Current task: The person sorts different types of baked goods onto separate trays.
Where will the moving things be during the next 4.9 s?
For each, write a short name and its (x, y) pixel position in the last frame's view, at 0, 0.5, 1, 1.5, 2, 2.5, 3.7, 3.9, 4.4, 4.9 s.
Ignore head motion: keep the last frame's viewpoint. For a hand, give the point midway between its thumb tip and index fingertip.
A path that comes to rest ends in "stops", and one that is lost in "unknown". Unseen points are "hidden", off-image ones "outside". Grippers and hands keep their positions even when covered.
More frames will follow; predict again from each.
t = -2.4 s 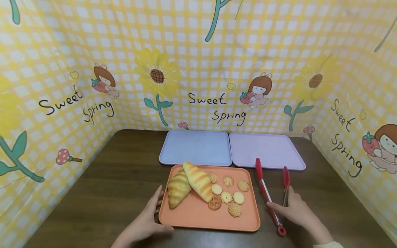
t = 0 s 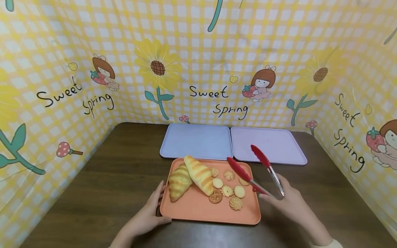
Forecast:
red-tipped metal tongs: (262, 176) (239, 179) (227, 183) (222, 188) (221, 187) (221, 186) (223, 163) (222, 158) (215, 146) (210, 138)
light croissant with orange stripes: (199, 175) (199, 175) (199, 175) (199, 175) (199, 172) (199, 172) (200, 147) (200, 143) (197, 131) (196, 125)
right hand: (260, 183) (240, 185) (227, 190) (223, 192) (223, 192) (222, 193) (224, 172) (222, 168) (216, 153) (211, 146)

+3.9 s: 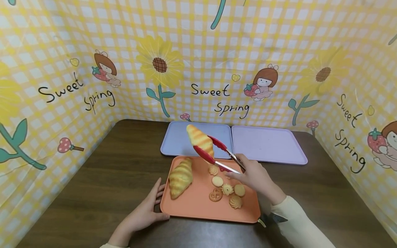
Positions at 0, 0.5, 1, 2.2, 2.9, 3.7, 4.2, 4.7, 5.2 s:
red-tipped metal tongs: (223, 157) (216, 144) (211, 137) (206, 141) (206, 141) (206, 142) (204, 153) (202, 168) (200, 180)
light croissant with orange stripes: (201, 141) (198, 129) (197, 123) (195, 133) stops
right hand: (222, 166) (217, 152) (212, 144) (205, 145) (204, 147) (206, 149) (205, 159) (204, 171) (205, 185)

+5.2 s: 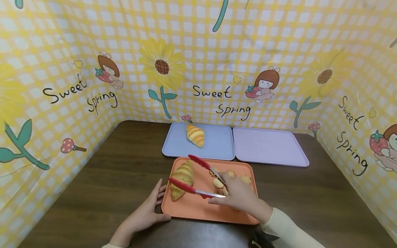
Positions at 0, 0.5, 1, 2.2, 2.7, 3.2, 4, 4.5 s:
red-tipped metal tongs: (202, 181) (203, 189) (203, 190) (203, 189) (205, 187) (212, 178) (222, 165) (228, 158)
darker golden croissant: (182, 180) (182, 180) (182, 180) (182, 178) (183, 176) (188, 165) (201, 151) (211, 145)
right hand: (206, 186) (207, 195) (206, 198) (207, 199) (209, 198) (214, 188) (224, 174) (229, 167)

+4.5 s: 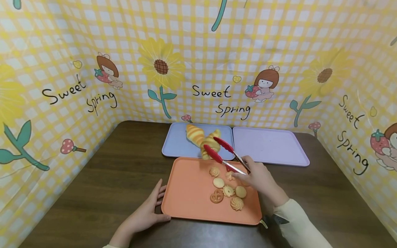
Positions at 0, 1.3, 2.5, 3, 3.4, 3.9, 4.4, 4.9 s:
red-tipped metal tongs: (228, 158) (236, 157) (236, 147) (236, 147) (238, 147) (237, 154) (235, 170) (231, 181)
darker golden croissant: (210, 145) (215, 150) (218, 141) stops
right hand: (229, 167) (235, 167) (234, 157) (235, 157) (236, 155) (235, 163) (236, 175) (234, 185)

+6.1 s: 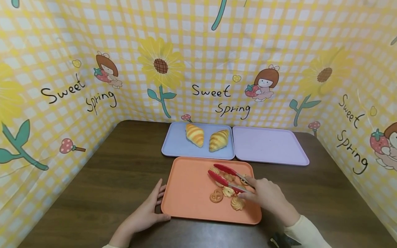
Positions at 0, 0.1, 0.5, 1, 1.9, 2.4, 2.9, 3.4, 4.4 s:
red-tipped metal tongs: (233, 180) (233, 180) (233, 180) (234, 177) (246, 164) (253, 157) (255, 150) (255, 144) (255, 140)
small swirl cookie: (215, 171) (215, 171) (215, 170) (216, 167) (229, 152) (237, 145) (242, 139) (244, 135) (247, 134)
right hand: (233, 186) (233, 187) (233, 186) (235, 182) (246, 171) (251, 164) (253, 157) (253, 151) (251, 150)

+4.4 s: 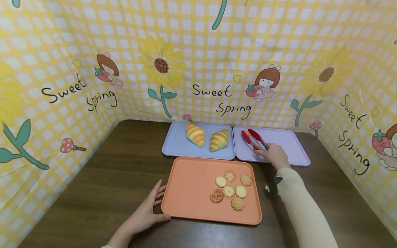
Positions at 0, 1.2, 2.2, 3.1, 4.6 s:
red-tipped metal tongs: (256, 141) (254, 148) (251, 180) stops
right hand: (252, 150) (252, 156) (254, 187) stops

